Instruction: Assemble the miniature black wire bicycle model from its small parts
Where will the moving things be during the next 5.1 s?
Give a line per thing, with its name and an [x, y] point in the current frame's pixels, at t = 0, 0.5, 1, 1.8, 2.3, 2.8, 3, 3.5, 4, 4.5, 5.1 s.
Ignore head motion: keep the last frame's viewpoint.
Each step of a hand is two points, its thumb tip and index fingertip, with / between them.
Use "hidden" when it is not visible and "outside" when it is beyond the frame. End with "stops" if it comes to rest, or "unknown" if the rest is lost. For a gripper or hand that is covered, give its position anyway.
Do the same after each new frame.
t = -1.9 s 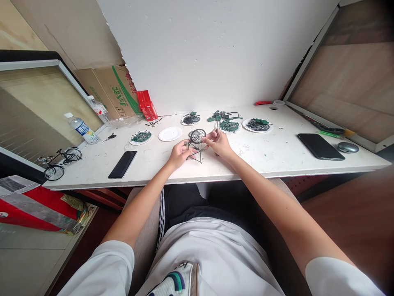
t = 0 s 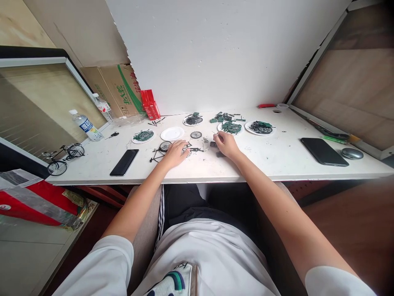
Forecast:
small thin screwdriver: [218, 134] hidden hidden hidden hidden hidden hidden [218, 129] [222, 132] [223, 140] [224, 146]
left hand: [189, 149]/[190, 145] [181, 148]/[184, 145] [181, 149]/[186, 147] [182, 148]/[187, 150] [184, 147]/[188, 142] [183, 147]/[188, 145] [183, 147]/[188, 144] [184, 146]/[189, 145] stops
right hand: [214, 135]/[218, 142] [212, 138]/[217, 144] [212, 137]/[216, 144] [210, 139]/[218, 145] [210, 140]/[216, 146] [210, 140]/[216, 146] [210, 140]/[217, 146] [216, 133]/[215, 138] [221, 134]/[221, 140] [224, 141]/[221, 140] [199, 152]/[197, 153]

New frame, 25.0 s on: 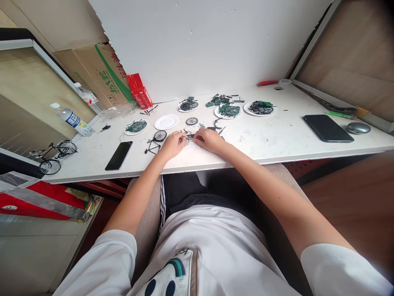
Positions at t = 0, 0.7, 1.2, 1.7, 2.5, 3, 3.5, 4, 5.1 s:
tiny black bicycle part: [181, 139] [181, 140] [181, 138] [183, 136] [188, 128] [195, 129] [196, 130] stops
left hand: [185, 140]/[188, 139] [184, 140]/[188, 139] [185, 137]/[187, 139] [185, 136]/[187, 136] [192, 129]/[189, 131] [198, 130]/[195, 131] [199, 132]/[195, 134] [199, 130]/[196, 132] [203, 132]/[198, 134]
right hand: [195, 140]/[195, 141] [198, 137]/[196, 139] [199, 130]/[198, 133] [199, 132]/[197, 135] [199, 122]/[200, 125] [195, 121]/[197, 125] [194, 123]/[197, 127] [197, 120]/[199, 126] [200, 125]/[200, 128]

